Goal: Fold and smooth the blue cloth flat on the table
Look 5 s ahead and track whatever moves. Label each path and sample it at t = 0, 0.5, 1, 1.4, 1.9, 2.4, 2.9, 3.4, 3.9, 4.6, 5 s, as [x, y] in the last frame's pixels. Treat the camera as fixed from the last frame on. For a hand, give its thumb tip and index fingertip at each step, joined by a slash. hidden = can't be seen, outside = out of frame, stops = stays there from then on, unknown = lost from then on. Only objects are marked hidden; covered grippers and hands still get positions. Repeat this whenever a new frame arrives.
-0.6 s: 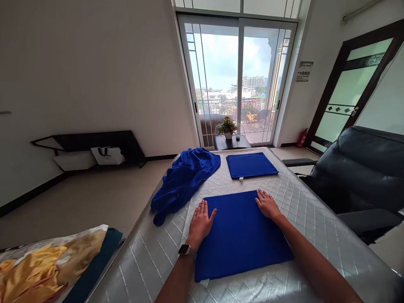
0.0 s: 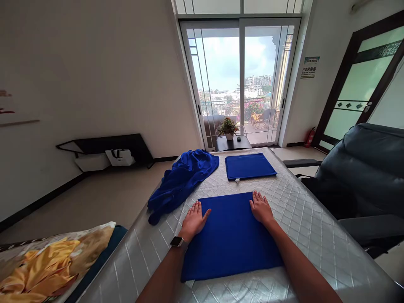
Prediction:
left hand: [210, 209]/[201, 201] [255, 202]/[250, 194] [217, 204]/[211, 196] [211, 205]/[204, 197] [211, 205]/[203, 197] [211, 205]/[203, 197] [210, 205]/[204, 196] [258, 216]/[254, 204] [216, 220]/[210, 208] [211, 221]/[203, 209] [211, 221]/[202, 210]

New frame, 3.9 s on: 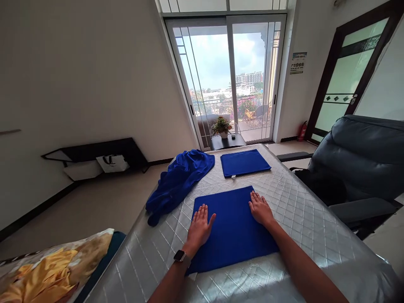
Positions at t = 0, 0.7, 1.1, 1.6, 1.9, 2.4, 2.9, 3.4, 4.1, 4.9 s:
left hand: [215, 216]/[209, 205] [210, 217]/[202, 208] [210, 217]/[201, 208] [241, 221]/[236, 206] [259, 215]/[253, 203] [217, 225]/[210, 212] [210, 228]/[202, 216] [209, 228]/[202, 215] [261, 229]/[257, 212] [210, 240]/[201, 224]
right hand: [250, 203]/[251, 193] [251, 204]/[252, 194] [254, 214]/[254, 203] [253, 213]/[254, 201] [256, 215]/[254, 202] [254, 214]/[255, 202] [254, 215]/[255, 203] [258, 226]/[258, 213] stops

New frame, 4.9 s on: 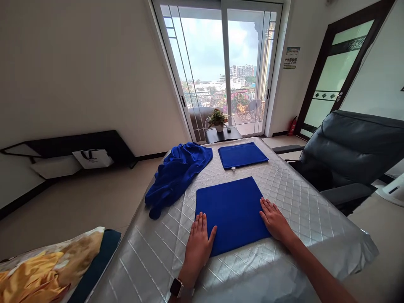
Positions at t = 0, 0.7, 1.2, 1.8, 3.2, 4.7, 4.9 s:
left hand: [216, 228]/[205, 214] [232, 224]/[222, 209] [263, 225]/[257, 208] [216, 239]/[206, 223] [264, 211]/[258, 197] [213, 212]/[203, 202] [212, 212]/[203, 202]
right hand: [261, 213]/[260, 201] [264, 221]/[263, 207] [265, 221]/[263, 207] [264, 222]/[264, 208] [261, 211]/[258, 199] [253, 193]/[253, 184] [253, 194]/[253, 185]

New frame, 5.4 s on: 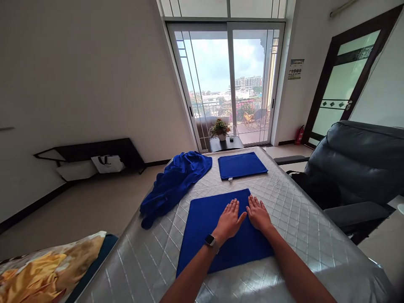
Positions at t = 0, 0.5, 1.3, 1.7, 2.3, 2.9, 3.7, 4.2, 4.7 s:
left hand: [243, 214]/[238, 202] [229, 212]/[224, 202] [202, 214]/[195, 205] [201, 214]/[195, 204] [214, 205]/[208, 198] [248, 197]/[247, 190] [231, 200]/[228, 192] [204, 204]/[202, 197] [203, 204]/[199, 197]
right hand: [247, 208]/[248, 198] [247, 208]/[248, 198] [247, 203]/[247, 194] [243, 199]/[245, 190] [243, 198]/[245, 189] [246, 201]/[244, 191] [243, 199]/[245, 190] unknown

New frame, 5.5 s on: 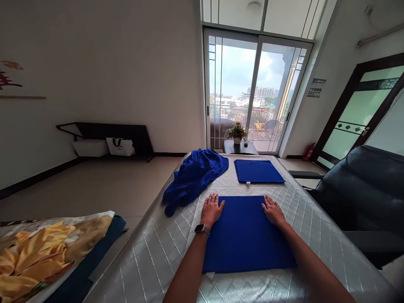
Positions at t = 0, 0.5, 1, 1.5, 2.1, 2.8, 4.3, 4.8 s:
left hand: [224, 201]/[218, 194] [223, 202]/[217, 194] [273, 202]/[269, 194] [257, 205]/[251, 196] [226, 205]/[217, 197] [227, 205]/[217, 197] [223, 214]/[217, 204] [224, 216]/[216, 205]
right hand: [263, 205]/[264, 196] [263, 203]/[264, 195] [264, 207]/[263, 196] [263, 203]/[265, 195] [263, 204]/[264, 195] [266, 208]/[266, 199] [265, 212]/[266, 203] [266, 213]/[266, 203]

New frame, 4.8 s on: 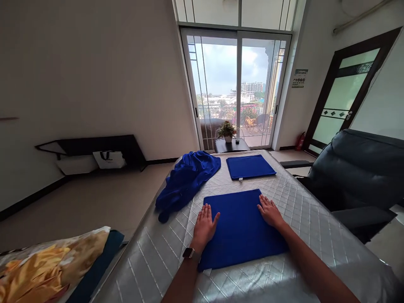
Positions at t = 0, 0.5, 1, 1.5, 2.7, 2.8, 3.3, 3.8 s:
left hand: [219, 214]/[211, 205] [219, 214]/[210, 205] [259, 216]/[252, 204] [266, 215]/[259, 204] [219, 225]/[211, 213] [219, 225]/[211, 213] [253, 226]/[247, 210] [271, 225]/[265, 211]
right hand: [259, 206]/[259, 196] [262, 213]/[263, 203] [263, 213]/[263, 203] [263, 214]/[262, 203] [267, 222]/[266, 211] [266, 223]/[266, 211] stops

